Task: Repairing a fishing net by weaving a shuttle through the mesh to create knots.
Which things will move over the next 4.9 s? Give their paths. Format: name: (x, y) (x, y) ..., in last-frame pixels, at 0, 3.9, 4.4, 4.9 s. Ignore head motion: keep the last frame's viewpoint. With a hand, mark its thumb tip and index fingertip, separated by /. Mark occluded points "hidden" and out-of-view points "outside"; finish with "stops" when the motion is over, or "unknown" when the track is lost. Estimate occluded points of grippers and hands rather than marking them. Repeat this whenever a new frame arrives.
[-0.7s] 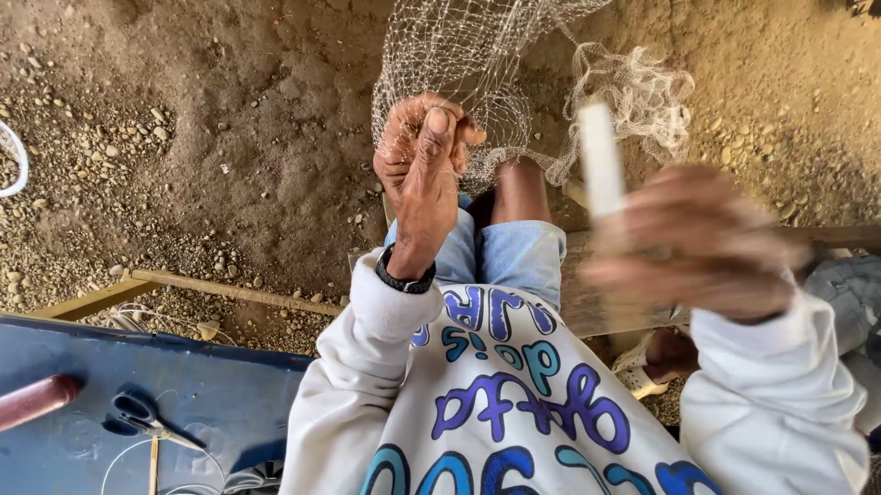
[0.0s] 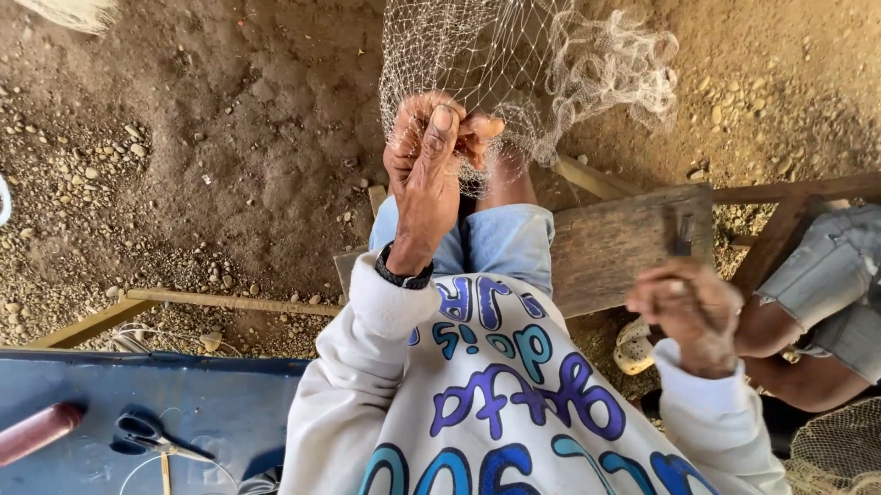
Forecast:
white netting shuttle: (684, 300) (511, 169) (517, 348) (524, 336)
white fishing net: (489, 66) (507, 64) (518, 70) (511, 91)
left hand: (442, 119)/(457, 114) (419, 160)/(494, 137) (471, 144)/(492, 124) (515, 160)/(510, 138)
right hand: (688, 285)/(649, 281) (500, 214)/(534, 180) (488, 327)/(473, 328) (501, 305)/(491, 317)

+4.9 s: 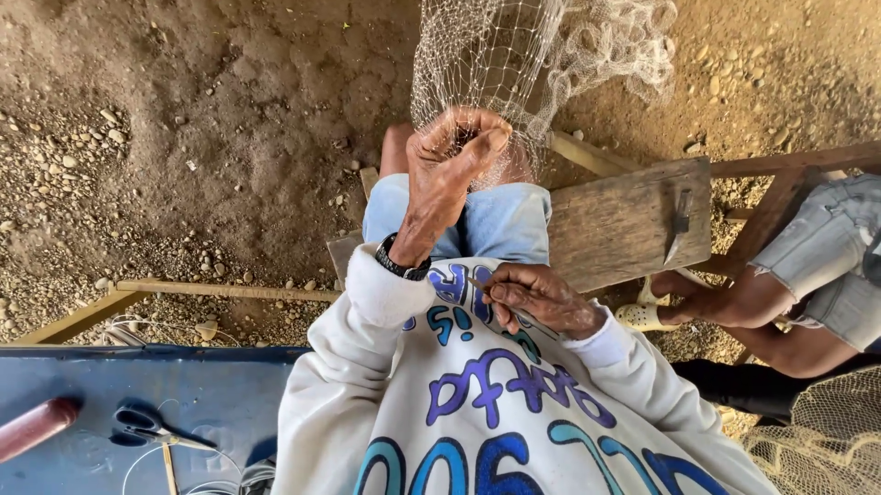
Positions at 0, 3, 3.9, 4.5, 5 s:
white netting shuttle: (520, 320) hidden (530, 58) (539, 293) (568, 148)
white fishing net: (502, 62) (483, 43) (493, 37) (530, 48) (508, 51)
left hand: (509, 138)/(503, 113) (488, 111)/(484, 100) (505, 116)/(506, 107) (549, 137)/(552, 123) (503, 107)/(523, 97)
right hand: (497, 290)/(487, 302) outside (508, 132)/(533, 154) (524, 272)/(495, 288) (564, 170)/(561, 167)

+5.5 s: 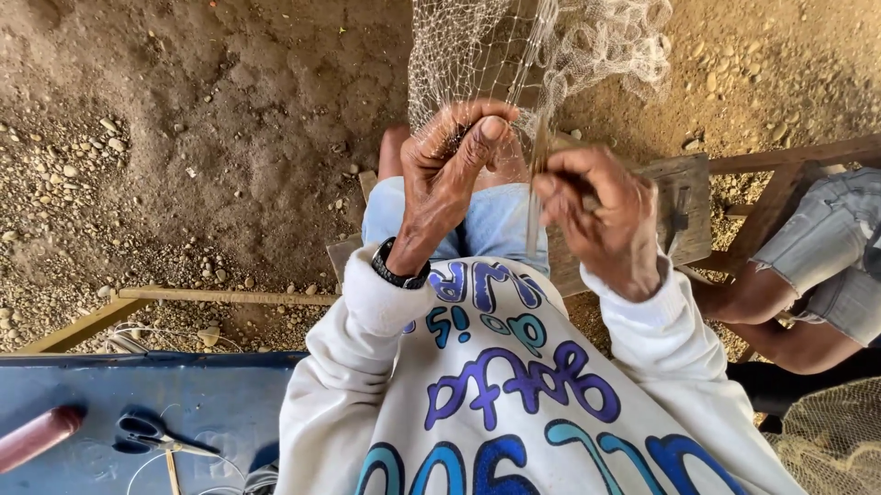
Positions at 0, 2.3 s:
white netting shuttle: (537, 186) (555, 137)
left hand: (495, 116)/(510, 107) (394, 151)/(480, 124)
right hand: (550, 180)/(549, 169) (598, 133)/(583, 129)

